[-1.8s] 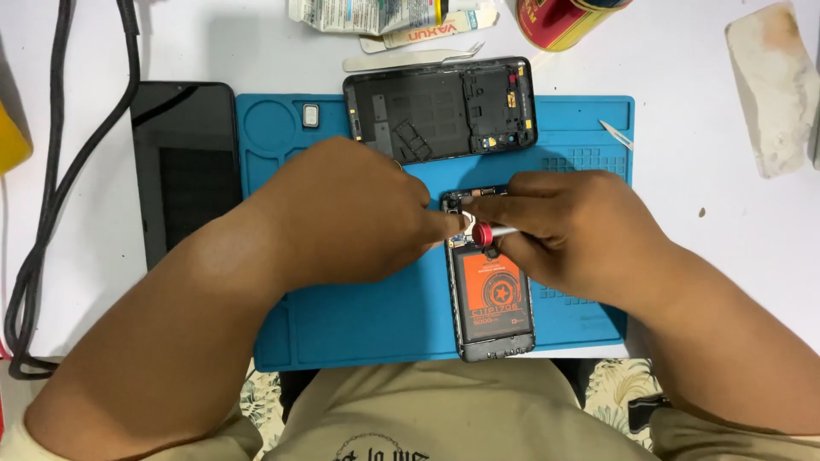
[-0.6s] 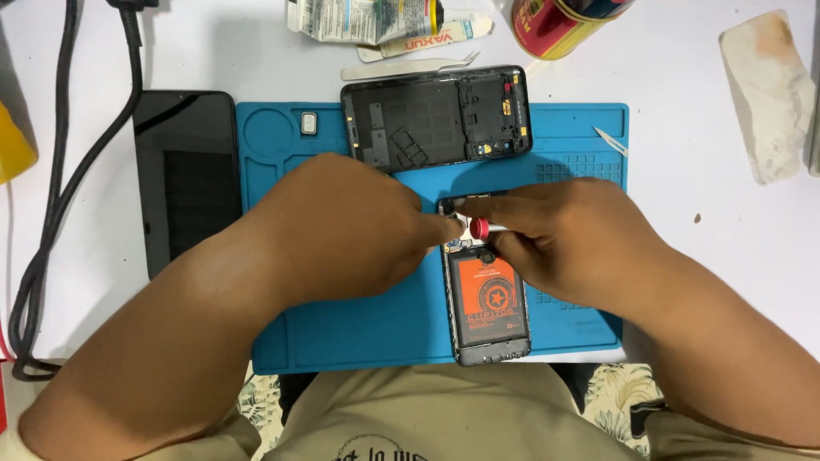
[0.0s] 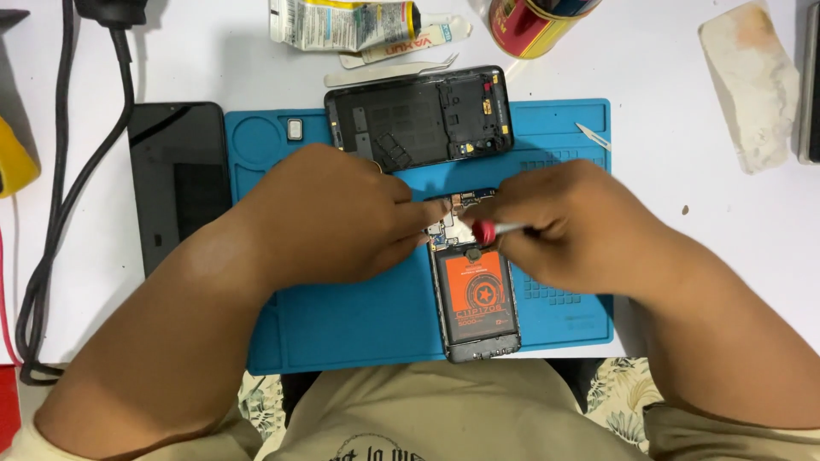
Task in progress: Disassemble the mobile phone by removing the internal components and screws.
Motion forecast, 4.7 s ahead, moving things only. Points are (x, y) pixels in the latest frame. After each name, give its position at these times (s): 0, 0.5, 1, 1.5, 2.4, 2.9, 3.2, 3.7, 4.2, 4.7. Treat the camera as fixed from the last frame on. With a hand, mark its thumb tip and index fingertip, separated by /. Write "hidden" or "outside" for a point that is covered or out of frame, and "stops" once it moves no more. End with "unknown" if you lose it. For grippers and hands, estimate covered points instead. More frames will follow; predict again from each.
silver precision screwdriver with red cap: (505, 229) (476, 260) (483, 254) (524, 176) (553, 104) (555, 165) (582, 130) (611, 89) (604, 96) (524, 163)
black plastic motherboard cover: (471, 113) (471, 113) (471, 113) (471, 113) (484, 103) (475, 171) (468, 148) (512, 108) (506, 114) (467, 204)
left hand: (414, 233)/(438, 210) (414, 228)/(433, 214) (418, 228)/(429, 213) (425, 219)/(440, 207) (414, 154)/(407, 144) (423, 138)/(440, 105) (418, 129)/(431, 103) (411, 139)/(410, 136) (344, 129)/(374, 100) (194, 75)/(205, 69)
right hand: (508, 224)/(465, 233) (492, 255)/(453, 230) (498, 248)/(452, 231) (505, 187)/(481, 181) (496, 117)/(529, 140) (510, 156)/(502, 158) (529, 151)/(511, 104) (544, 102)/(546, 75) (539, 108)/(539, 78) (487, 195)/(472, 177)

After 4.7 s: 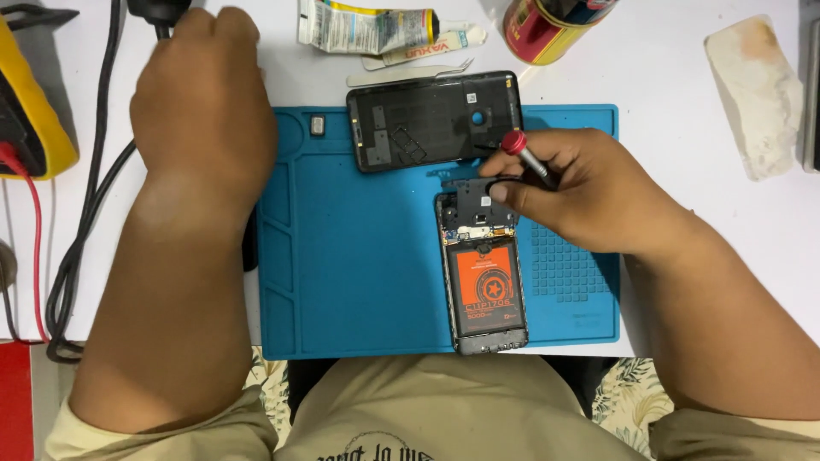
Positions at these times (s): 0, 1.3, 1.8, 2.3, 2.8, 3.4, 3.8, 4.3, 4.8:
silver precision screwdriver with red cap: (533, 161) (533, 167) (525, 172) (514, 177) (504, 180) (517, 177) (533, 166) (524, 167) (509, 200)
black plastic motherboard cover: (477, 200) (476, 215) (475, 216) (474, 217) (474, 219) (478, 215) stops
left hand: (224, 73)/(235, 67) (456, 210)/(464, 190) (443, 204)/(451, 199) (438, 193)/(437, 212) (431, 197)/(411, 219) (457, 234)/(428, 214) (459, 236)/(430, 211) (458, 236)/(470, 194) (460, 235)/(472, 193)
right hand: (497, 191)/(482, 174) (501, 197)/(494, 199) (494, 196)/(489, 193) (481, 201)/(494, 194) (478, 199)/(495, 190) (491, 200)/(507, 199) (511, 192)/(506, 191) (507, 189)/(506, 195) (516, 211)/(491, 206)

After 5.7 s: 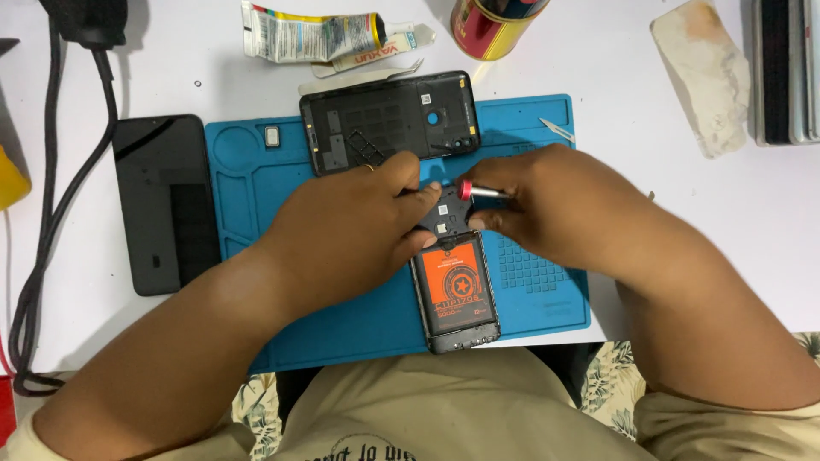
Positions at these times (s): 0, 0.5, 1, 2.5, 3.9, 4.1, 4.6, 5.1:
silver precision screwdriver with red cap: (484, 192) (488, 185) (478, 189) (492, 196) (596, 102) (624, 110) (572, 105) (559, 113)
black plastic motherboard cover: (442, 214) (442, 213) (437, 215) (436, 214) (443, 192) stops
left hand: (424, 241)/(432, 191) (424, 241)/(431, 191) (420, 241)/(430, 193) (417, 246)/(419, 199) (397, 232)/(401, 241) (403, 235)/(404, 242) (400, 232)/(416, 235) (401, 232)/(420, 231)
right hand: (479, 224)/(474, 203) (481, 213)/(495, 207) (460, 229)/(475, 200) (470, 252)/(456, 192) (544, 114)/(540, 106) (585, 116)/(564, 129) (531, 130)/(588, 40) (523, 133)/(612, 27)

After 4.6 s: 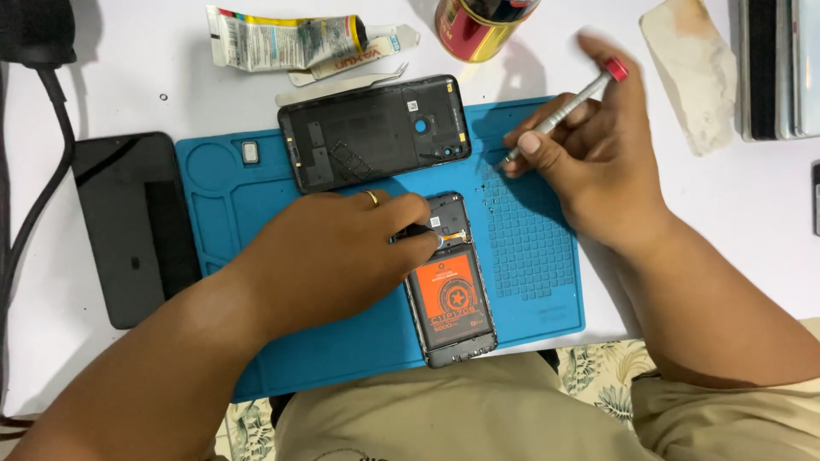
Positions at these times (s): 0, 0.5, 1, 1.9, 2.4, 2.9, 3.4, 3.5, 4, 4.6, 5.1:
silver precision screwdriver with red cap: (564, 113) (551, 121) (551, 123) (560, 162) (563, 175) (569, 193) (566, 214) (565, 214) (582, 193) (540, 213) (526, 218)
left hand: (391, 247)/(408, 250) (393, 247)/(412, 246) (393, 248)/(411, 247) (452, 253)/(459, 225) (453, 239)/(458, 247) (456, 239)/(454, 244) (459, 241)/(453, 234) (459, 243)/(452, 231) (435, 244)/(441, 224) (412, 241)/(451, 226) (410, 240)/(453, 227)
right hand: (522, 138)/(580, 44) (514, 141)/(605, 32) (513, 145)/(598, 33) (523, 190)/(656, 72) (522, 204)/(663, 92) (522, 213)/(676, 135) (517, 222)/(660, 176) (516, 222)/(665, 177) (534, 220)/(657, 149) (504, 235)/(570, 176) (501, 239)/(546, 185)

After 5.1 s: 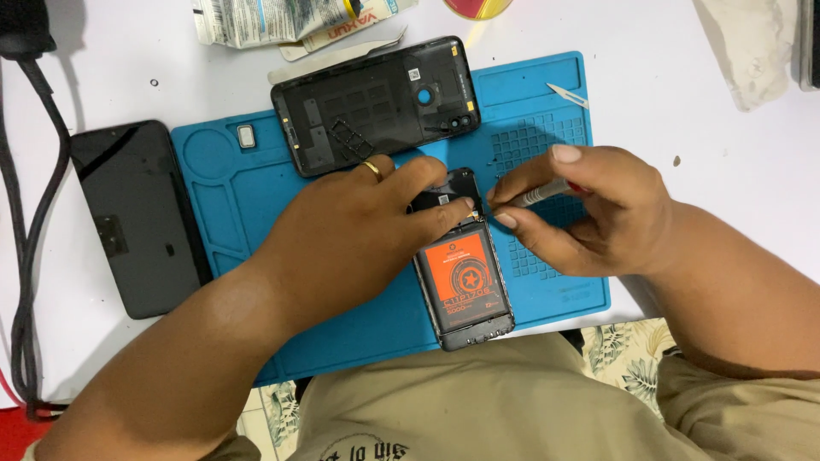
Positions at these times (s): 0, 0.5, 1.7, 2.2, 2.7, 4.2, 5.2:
silver precision screwdriver with red cap: (539, 193) (539, 196) (514, 224) (503, 228) (498, 223) (491, 230) (638, 88)
left hand: (416, 222)/(461, 206) (413, 222)/(459, 207) (414, 222)/(454, 207) (415, 223)/(456, 210) (393, 220)/(455, 209) (403, 229)/(449, 211) (399, 118)/(393, 117)
right hand: (513, 218)/(559, 155) (510, 217)/(558, 160) (512, 239)/(529, 229) (521, 237)/(516, 233) (523, 227)/(515, 203) (510, 241)/(507, 241) (604, 96)/outside

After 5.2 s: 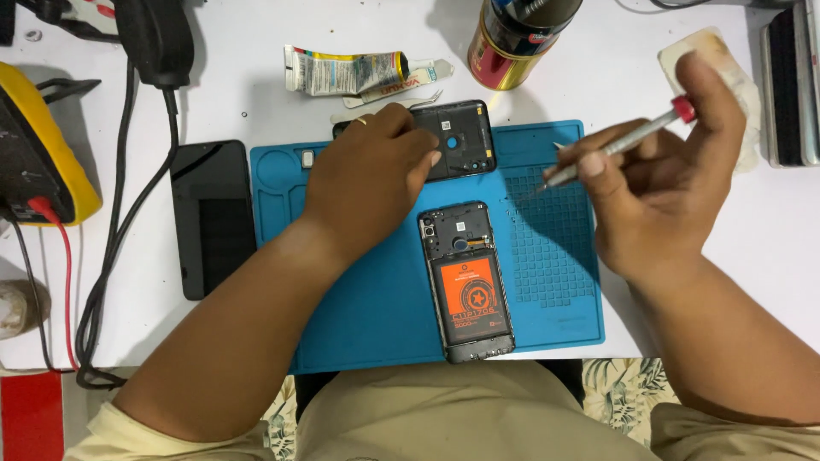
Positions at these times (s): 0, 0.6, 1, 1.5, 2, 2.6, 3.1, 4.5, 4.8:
silver precision screwdriver with red cap: (615, 146) (621, 169) (605, 215) (589, 247) (589, 255) (582, 259) (571, 262) (524, 193) (523, 194)
left hand: (431, 157)/(426, 156) (430, 161)/(427, 184) (429, 179)/(423, 231) (458, 210)/(470, 247) (458, 210)/(476, 247) (458, 210)/(471, 245) (458, 212)/(472, 244) (431, 232)/(449, 216) (431, 231)/(451, 212)
right hand: (591, 150)/(689, 72) (595, 177)/(753, 88) (583, 216)/(709, 173) (575, 254)/(687, 221) (683, 237)/(548, 239) (671, 255)/(544, 242) (609, 261)/(533, 244) (504, 208)/(554, 146) (504, 210)/(555, 150)

